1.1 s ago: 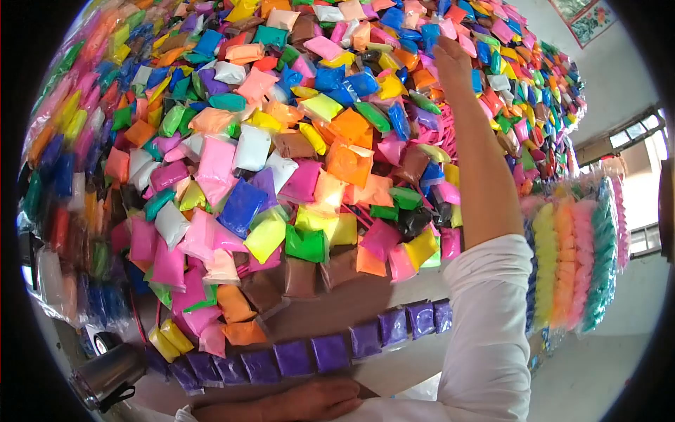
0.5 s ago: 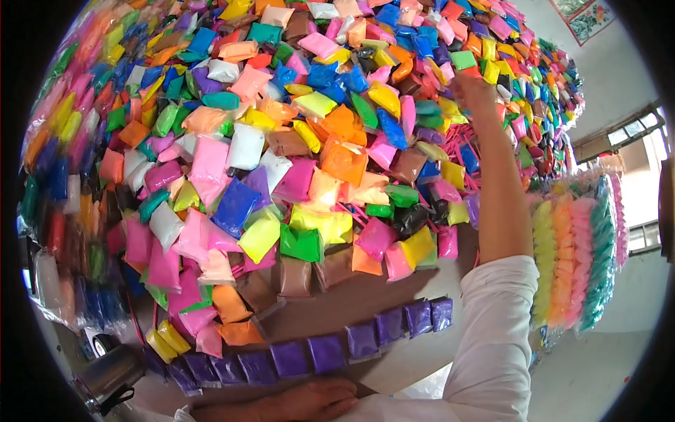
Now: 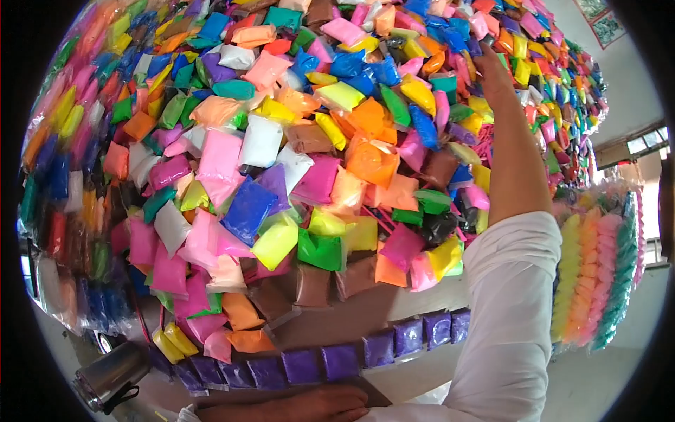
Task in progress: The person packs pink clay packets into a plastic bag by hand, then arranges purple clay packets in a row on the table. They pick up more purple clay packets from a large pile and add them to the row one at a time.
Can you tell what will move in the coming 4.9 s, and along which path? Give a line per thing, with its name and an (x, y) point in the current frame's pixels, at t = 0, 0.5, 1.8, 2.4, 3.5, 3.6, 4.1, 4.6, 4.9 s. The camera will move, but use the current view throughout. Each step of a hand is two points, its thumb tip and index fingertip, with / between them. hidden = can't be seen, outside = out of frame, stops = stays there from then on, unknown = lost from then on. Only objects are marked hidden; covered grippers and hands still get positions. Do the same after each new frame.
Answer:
purple clay packet: (475, 49) (487, 80) (497, 272) (489, 326) (481, 323) stops
right hand: (475, 57)/(474, 45) (488, 93)/(490, 77) (504, 278)/(498, 268) (493, 321)/(492, 310) (412, 355)/(420, 334) (408, 351)/(415, 330) (347, 380)/(343, 358) (317, 390)/(312, 373) (271, 392)/(272, 376)

